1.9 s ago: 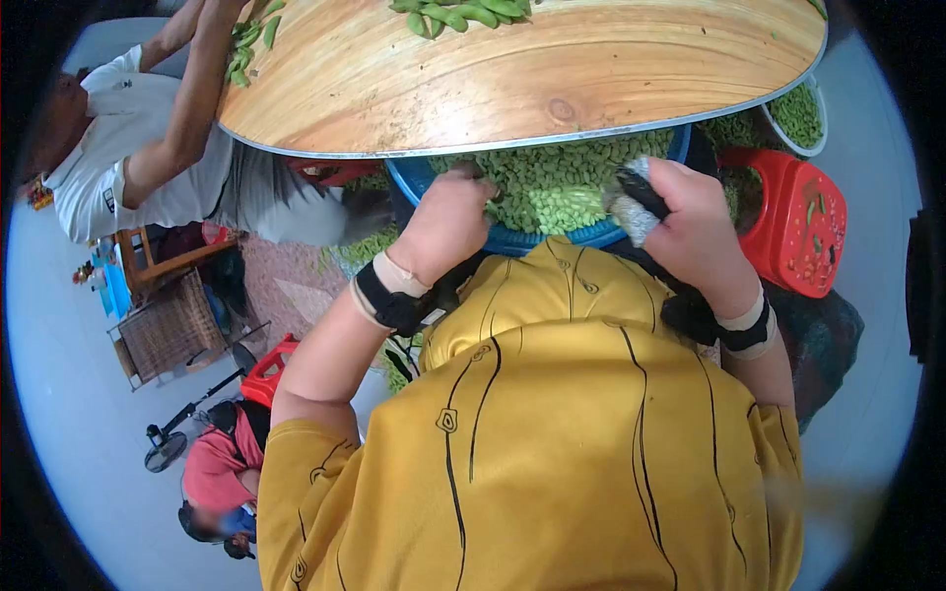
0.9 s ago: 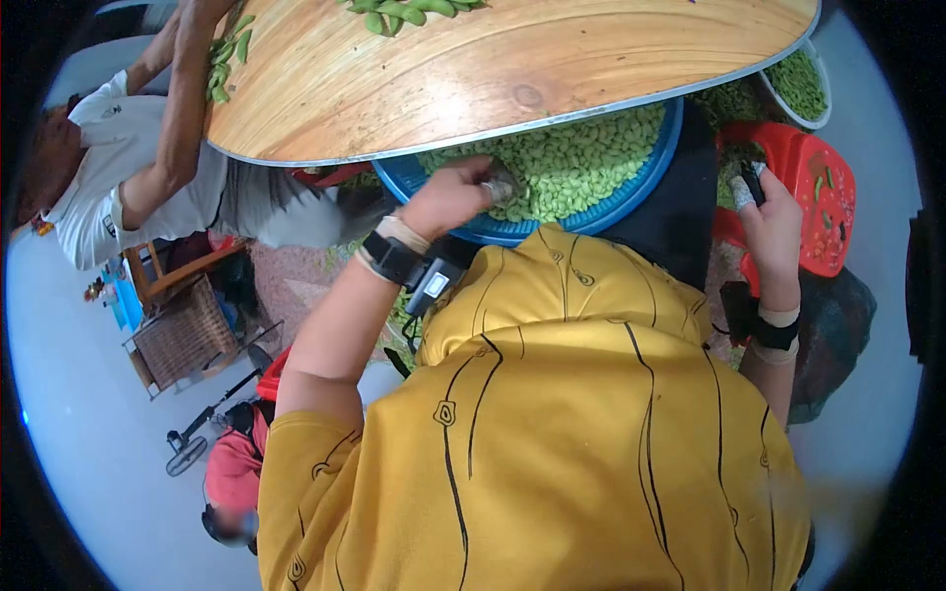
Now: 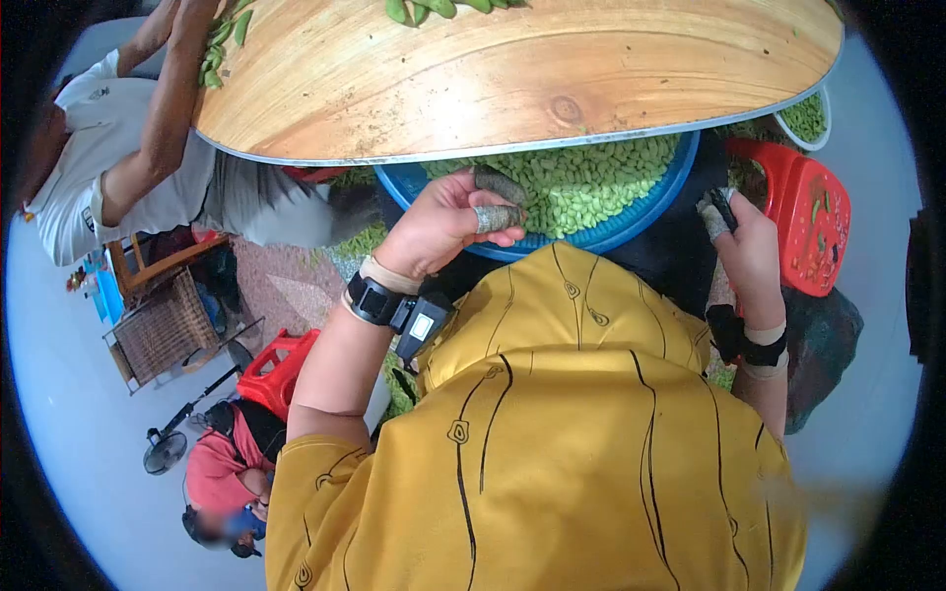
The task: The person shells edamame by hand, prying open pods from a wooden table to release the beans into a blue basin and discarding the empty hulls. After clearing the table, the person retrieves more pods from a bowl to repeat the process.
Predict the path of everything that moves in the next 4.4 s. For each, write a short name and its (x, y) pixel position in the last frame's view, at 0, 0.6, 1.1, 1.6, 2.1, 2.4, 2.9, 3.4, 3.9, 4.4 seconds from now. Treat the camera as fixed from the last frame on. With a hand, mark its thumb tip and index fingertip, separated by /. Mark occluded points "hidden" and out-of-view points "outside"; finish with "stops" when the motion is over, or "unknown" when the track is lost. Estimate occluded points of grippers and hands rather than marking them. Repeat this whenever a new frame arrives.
green edamame pod: hidden hidden hidden hidden (534, 59) (537, 74) (533, 104) (488, 131) (449, 198) (472, 237)
left hand: (499, 210)/(507, 195) (371, 280)/(350, 272) (407, 191)/(419, 167) (391, 8)/outside (501, 88)/(527, 74) (508, 118)/(523, 111) (508, 147)/(515, 137) (466, 166)/(492, 177) (430, 221)/(434, 230) (480, 272)/(486, 278)
right hand: (710, 214)/(716, 197) (710, 203)/(713, 184) (726, 198)/(729, 177) (654, 159)/(650, 118) (611, 132)/(562, 54) (611, 143)/(544, 61) (580, 129)/(520, 98) (546, 172)/(508, 132) (533, 225)/(532, 194) (499, 241)/(496, 227)

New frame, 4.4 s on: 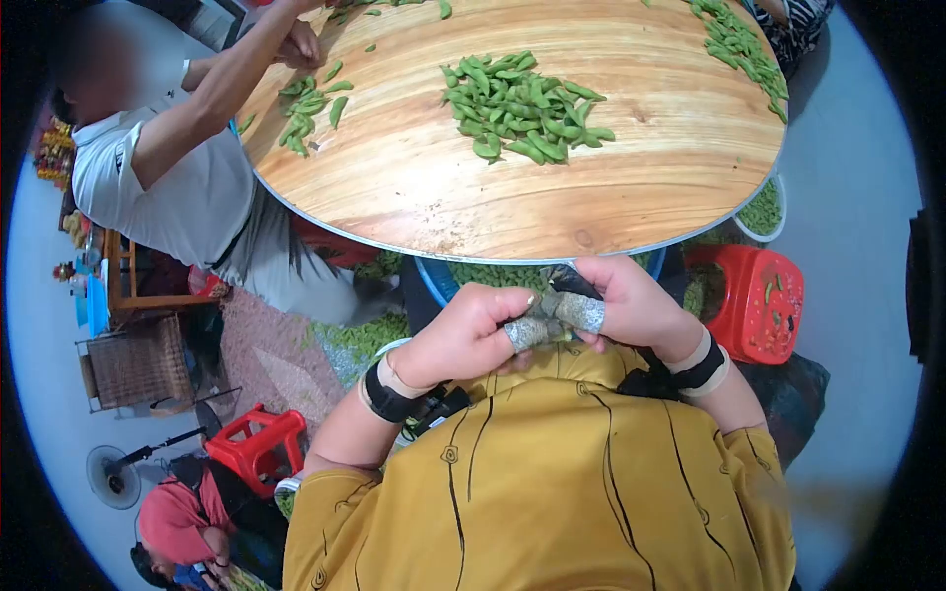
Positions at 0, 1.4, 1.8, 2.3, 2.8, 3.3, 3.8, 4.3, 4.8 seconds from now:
green edamame pod: hidden (583, 139) (587, 260) (565, 239) (558, 232) (548, 249) (477, 315) hidden hidden
left hand: (546, 326)/(546, 332) (526, 298)/(520, 285) (557, 274)/(559, 254) (554, 259)/(564, 254) (541, 253)/(550, 240) (517, 248)/(542, 254) (473, 310)/(474, 315) (420, 323)/(416, 312) (464, 292)/(473, 279)
right hand: (554, 310)/(548, 304) (598, 156)/(609, 144) (601, 263)/(594, 239) (592, 265)/(570, 236) (582, 262)/(556, 235) (572, 270)/(553, 240) (536, 240)/(538, 229) (497, 159)/(503, 149) (467, 152)/(474, 143)

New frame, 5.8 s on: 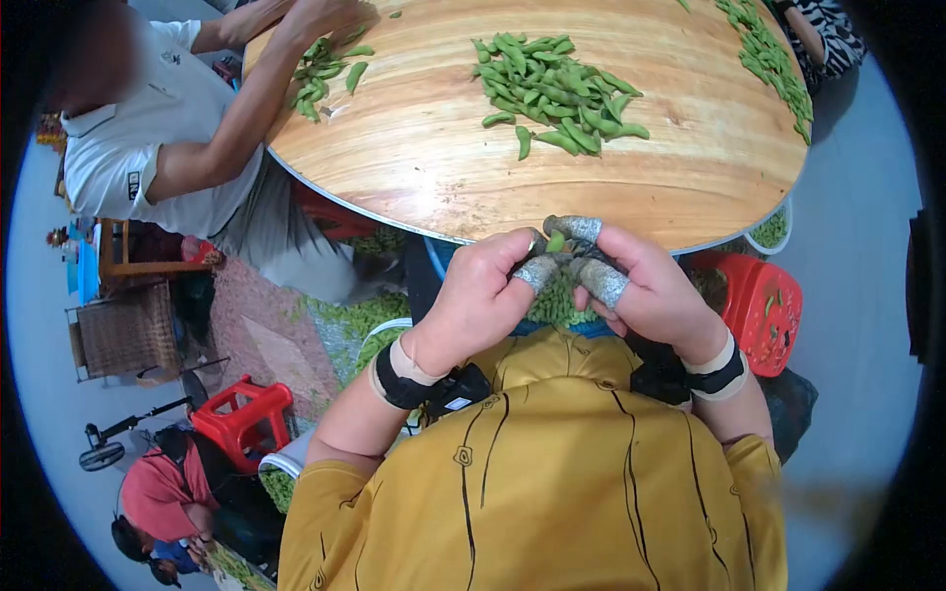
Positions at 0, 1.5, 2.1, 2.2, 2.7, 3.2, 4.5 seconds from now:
green edamame pod: (523, 142) (527, 137) (556, 182) (561, 190) (587, 234) (589, 247) hidden
left hand: (538, 266)/(549, 263) (516, 157)/(508, 151) (557, 254)/(553, 241) (568, 262)/(567, 253) (572, 254)/(586, 251) (575, 262)/(578, 265) (444, 310)/(433, 302)
right hand: (593, 273)/(557, 246) (584, 311)/(581, 289) (598, 239)/(589, 227) (599, 243)/(591, 231) (627, 275)/(596, 231) (611, 270)/(583, 244) (578, 306)/(588, 291)

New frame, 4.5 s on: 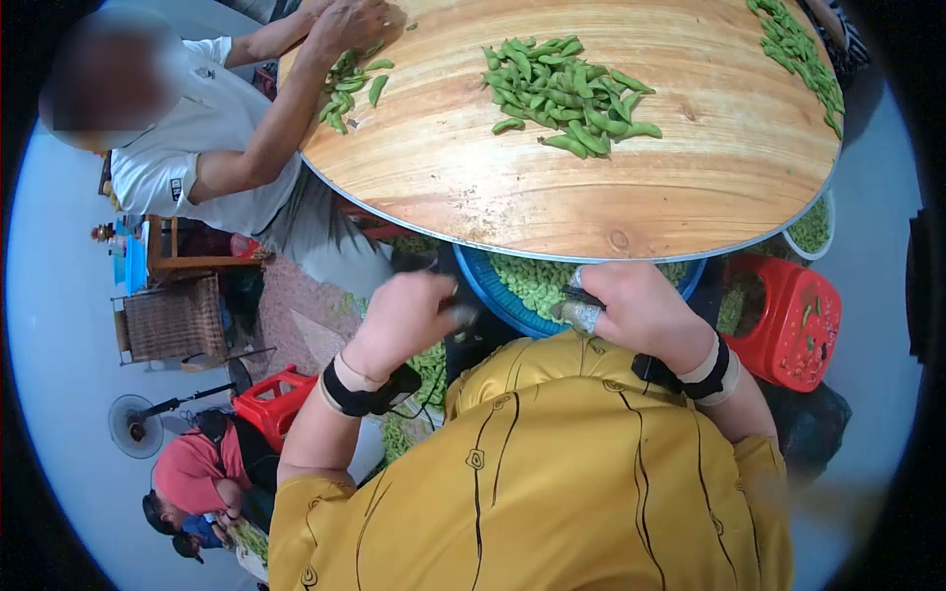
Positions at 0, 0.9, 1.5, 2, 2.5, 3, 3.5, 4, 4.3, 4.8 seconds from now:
green edamame pod: (507, 126) (586, 217) (605, 275) (592, 245) (588, 253) (591, 254) (581, 260) (584, 268) (585, 271) (580, 284)
left hand: (457, 308)/(447, 301) (578, 232)/(591, 195) (589, 277)/(603, 288) (580, 274)/(584, 267) (574, 281)/(574, 279) (578, 276)/(574, 276) (573, 273)/(569, 264) (565, 266)/(575, 281) (555, 289)/(575, 290) (556, 299)/(584, 289)
right hand: (580, 310)/(592, 295) (612, 228)/(593, 232) (623, 267)/(611, 251) (625, 277)/(598, 235) (619, 273)/(589, 247) (617, 272)/(586, 244) (615, 286)/(584, 262) (608, 295)/(589, 263) (600, 293)/(604, 270) (612, 298)/(617, 281)

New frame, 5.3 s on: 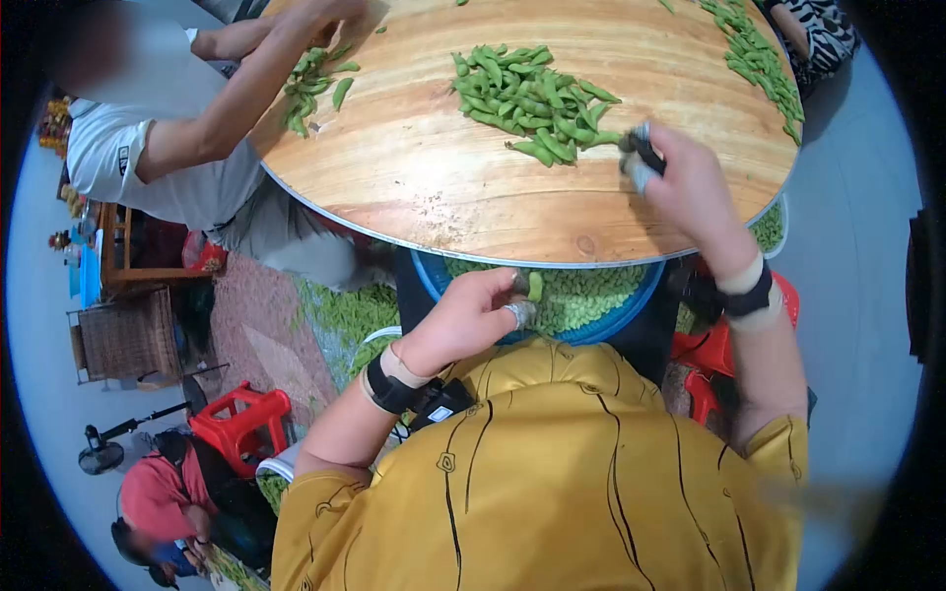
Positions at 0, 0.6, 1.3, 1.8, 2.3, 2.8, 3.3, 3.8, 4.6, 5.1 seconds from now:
green edamame pod: (606, 139) (599, 214) (590, 230) (584, 253) (570, 260) (542, 281) (558, 296) (508, 301) hidden hidden
left hand: (519, 314)/(530, 297) (481, 285)/(489, 255) (576, 261)/(586, 250) (570, 282)/(572, 273) (551, 288)/(566, 286) (525, 308)/(542, 310) (539, 343)/(542, 335) (488, 335)/(477, 328) (554, 238)/(570, 257) (552, 244)/(569, 240)
right hand: (633, 167)/(637, 155) (636, 220)/(631, 220) (621, 265)/(591, 228) (611, 271)/(581, 256) (596, 284)/(572, 267) (584, 300)/(597, 280) (576, 326)/(578, 308) (575, 311)/(573, 297) (600, 242)/(601, 227) (615, 259)/(591, 226)

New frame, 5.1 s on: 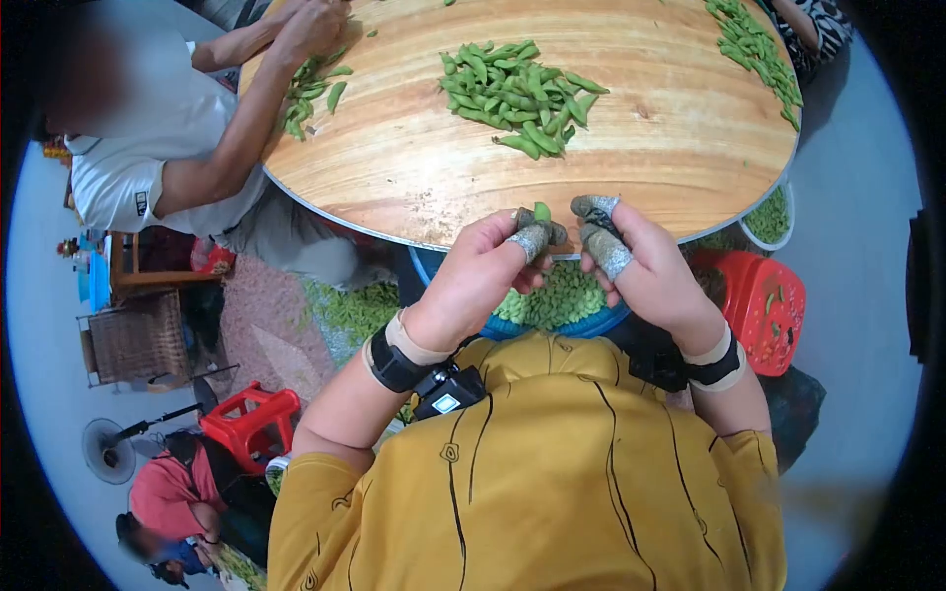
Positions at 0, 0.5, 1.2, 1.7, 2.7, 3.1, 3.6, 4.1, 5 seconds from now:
green edamame pod: (542, 213) (571, 237) (565, 245) (559, 267) hidden hidden hidden hidden hidden
green edamame pod: hidden hidden hidden hidden (578, 115) (575, 176) (558, 212) (575, 229) (519, 287)
left hand: (537, 235)/(555, 232) (551, 251)/(561, 240) (554, 263)/(551, 252) (534, 290)/(556, 279) (394, 329)/(392, 311) (555, 209)/(568, 199) (541, 234)/(560, 226) (549, 246)/(557, 241) (501, 293)/(495, 305)
right hand: (601, 249)/(577, 216) (600, 258)/(569, 228) (591, 267)/(562, 247) (576, 278)/(583, 251) (596, 130)/(605, 115) (590, 188)/(589, 185) (601, 250)/(579, 208) (596, 249)/(567, 224) (578, 273)/(572, 256)

